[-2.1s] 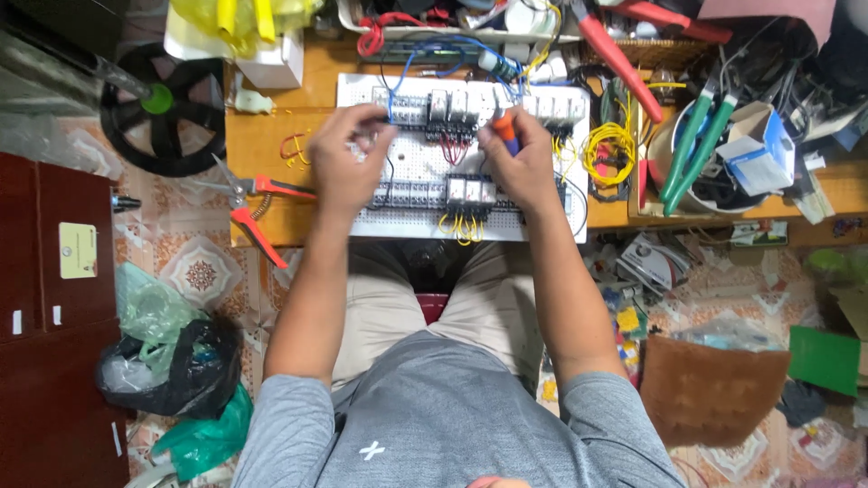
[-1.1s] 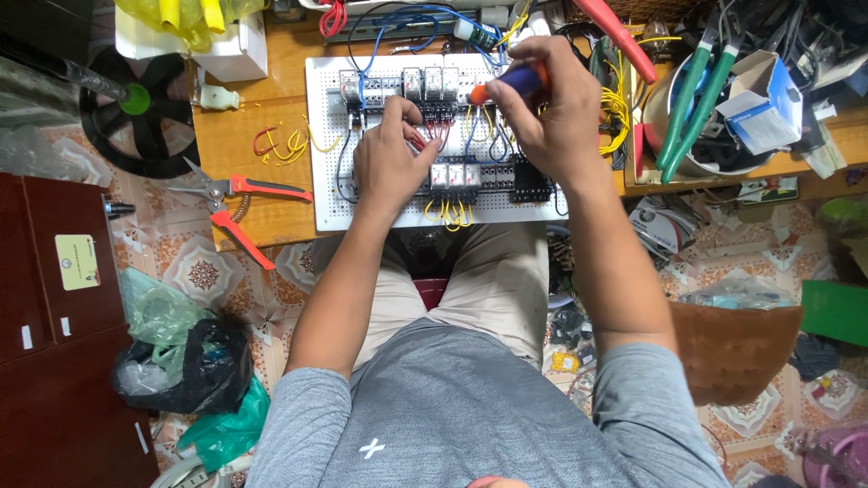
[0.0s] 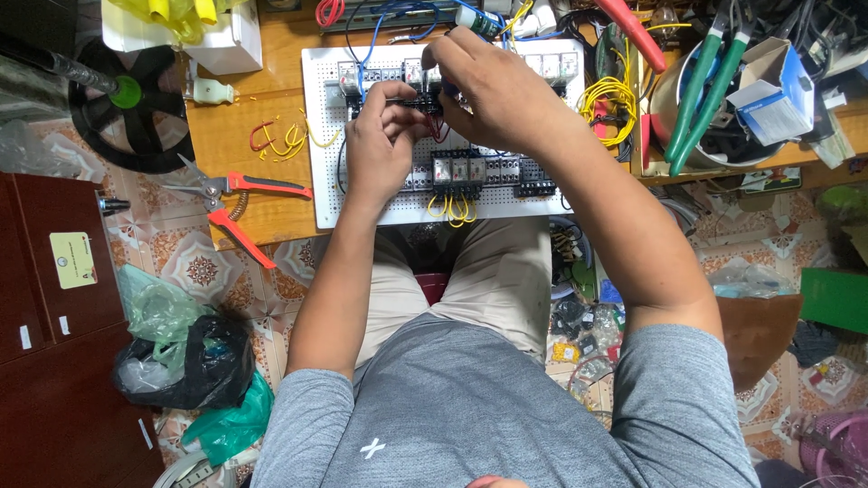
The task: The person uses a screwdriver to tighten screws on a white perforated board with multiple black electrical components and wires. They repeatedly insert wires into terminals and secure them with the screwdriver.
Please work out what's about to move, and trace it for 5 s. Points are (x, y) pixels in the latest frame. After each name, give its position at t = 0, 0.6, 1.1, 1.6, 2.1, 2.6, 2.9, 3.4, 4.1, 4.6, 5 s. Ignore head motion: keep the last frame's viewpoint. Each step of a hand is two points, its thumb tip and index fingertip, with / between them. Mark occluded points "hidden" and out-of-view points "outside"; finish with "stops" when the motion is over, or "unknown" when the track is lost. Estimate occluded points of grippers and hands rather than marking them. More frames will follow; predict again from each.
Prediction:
left hand: (418, 128)/(415, 95) (438, 141)/(418, 94) (436, 140)/(422, 107) stops
right hand: (446, 93)/(435, 67) (444, 92)/(434, 59) (440, 87)/(443, 54) (436, 89)/(437, 71) (454, 100)/(427, 63) (436, 95)/(430, 65) (458, 94)/(430, 62) (415, 94)/(428, 59) (422, 102)/(435, 67) (440, 92)/(435, 63) (443, 89)/(429, 55)

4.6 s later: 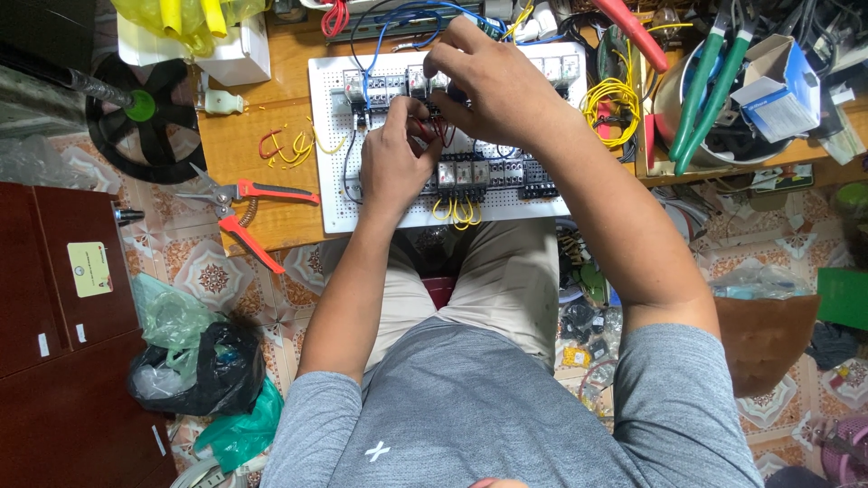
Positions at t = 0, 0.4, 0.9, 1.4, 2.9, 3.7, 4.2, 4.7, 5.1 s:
orange and blue screwdriver: (454, 89) (456, 86) (455, 88) (472, 83) (478, 128) (473, 132) (484, 113) (478, 117) (527, 88)
short red jumper wire: hidden hidden hidden (436, 129) (423, 128) (431, 134) (425, 122) (427, 128) (417, 146)
left hand: (440, 141)/(424, 117) (440, 142)/(424, 115) (440, 140)/(423, 108) (435, 134)/(421, 107) (406, 122)/(392, 109) (430, 135)/(437, 132) (418, 124)/(424, 125) (413, 126)/(422, 125) (398, 122)/(404, 101)
right hand: (441, 97)/(436, 69) (444, 94)/(430, 62) (458, 98)/(433, 69) (448, 87)/(459, 68) (444, 130)/(447, 127) (445, 135)/(444, 133) (457, 114)/(454, 113) (450, 120)/(449, 114) (499, 107)/(510, 68)

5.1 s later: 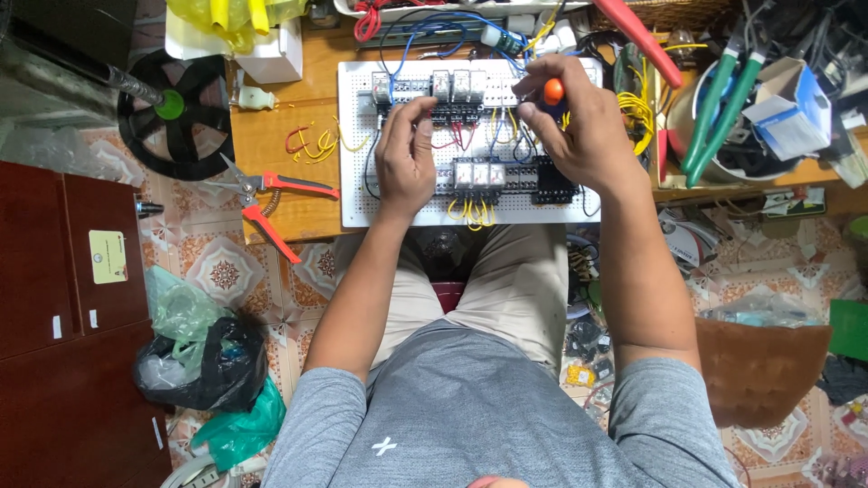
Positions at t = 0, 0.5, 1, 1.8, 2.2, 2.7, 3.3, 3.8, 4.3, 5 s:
orange and blue screwdriver: (549, 92) (576, 100) (535, 100) (472, 68) (468, 75) (467, 77) (459, 79) (456, 86) (457, 89) (454, 93)
short red jumper wire: (441, 144) (302, 108) (320, 130) (341, 156) stops
left hand: (424, 121)/(431, 102) (300, 115)/(296, 108) (317, 130)/(308, 122) (440, 140)/(445, 148) (458, 132)/(454, 146) (456, 128)/(449, 148) (455, 128)/(441, 104) (462, 127)/(453, 129) (458, 125)/(449, 140) (452, 126)/(448, 143)
right hand: (522, 109)/(534, 73) (538, 103)/(556, 81) (505, 106)/(519, 83) (443, 86)/(461, 49) (441, 87)/(455, 52) (448, 90)/(453, 59) (431, 92)/(471, 74) (433, 93)/(457, 75) (442, 109)/(458, 79) (445, 104)/(450, 80)

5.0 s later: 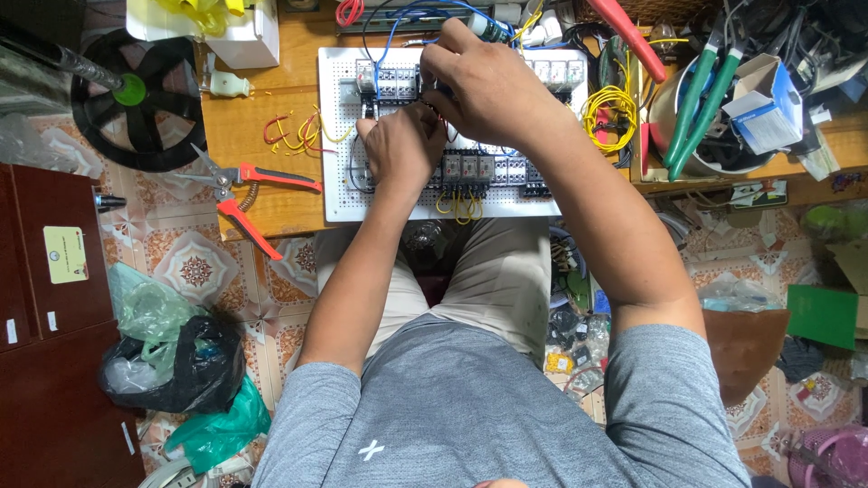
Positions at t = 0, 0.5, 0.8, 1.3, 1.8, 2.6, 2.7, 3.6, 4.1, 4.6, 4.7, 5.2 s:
orange and blue screwdriver: (442, 87) (443, 87) (445, 87) (450, 83) (457, 84) (478, 96) (474, 100) (500, 84) (481, 95) (457, 77) (453, 77) (446, 78)
left hand: (438, 120)/(434, 137) (443, 116)/(434, 138) (445, 115)/(434, 141) (442, 123)/(434, 141) (445, 117)/(437, 117) (434, 122)/(440, 89) (435, 121)/(441, 92) (430, 124)/(426, 114) (451, 130)/(441, 127) (448, 127)/(443, 131) (443, 131)/(439, 135) (446, 125)/(437, 146)
right hand: (433, 97)/(438, 73) (437, 101)/(429, 72) (445, 96)/(427, 69) (428, 86)/(439, 69) (430, 82)/(446, 80) (463, 111)/(462, 85) (455, 119)/(456, 95) (491, 96)/(509, 77) (454, 102)/(478, 93) (447, 94)/(461, 60) (448, 96)/(454, 62) (423, 92)/(462, 74)

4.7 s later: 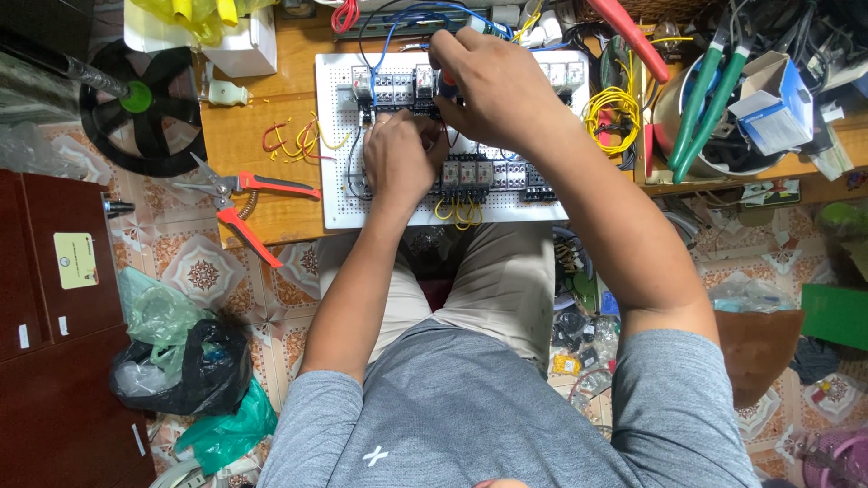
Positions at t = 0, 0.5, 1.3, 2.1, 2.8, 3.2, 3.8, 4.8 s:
right hand: (443, 101)/(448, 68) (418, 97)/(457, 79) (419, 103)/(440, 48) (425, 100)/(441, 53) (422, 100)/(444, 60) (417, 103)/(449, 59) (431, 108)/(434, 62) (437, 93)/(429, 64)

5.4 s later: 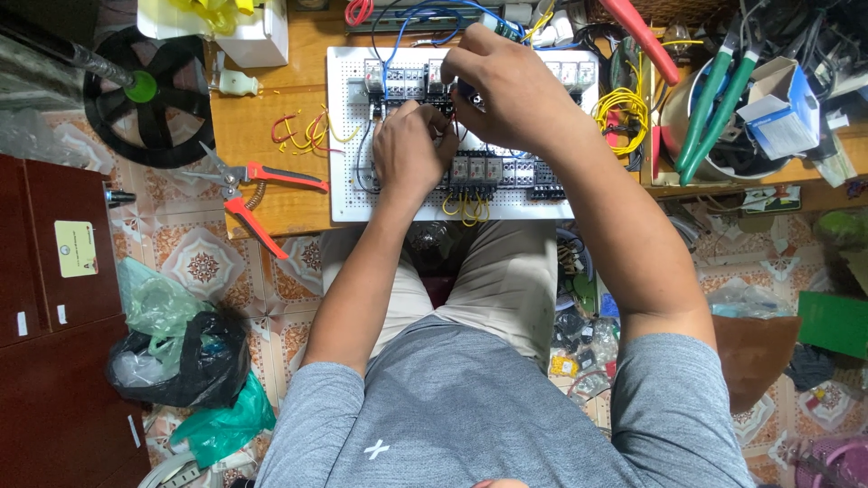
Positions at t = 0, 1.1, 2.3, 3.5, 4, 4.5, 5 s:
orange and blue screwdriver: (467, 91) (502, 123) (496, 260) (428, 95) (371, 76) hidden hidden
short red jumper wire: (454, 129) (464, 113) (443, 239) hidden hidden hidden hidden
left hand: (448, 133)/(443, 133) (452, 112)/(452, 117) (448, 244)/(443, 246) (335, 134)/(329, 131) (366, 122)/(350, 122) (373, 108)/(369, 125) (370, 111)/(369, 124)
right hand: (460, 94)/(451, 76) (471, 118)/(468, 104) (452, 252)/(456, 244) (411, 112)/(430, 87) (370, 79)/(364, 64) (363, 85)/(357, 71) (358, 76)/(346, 46)

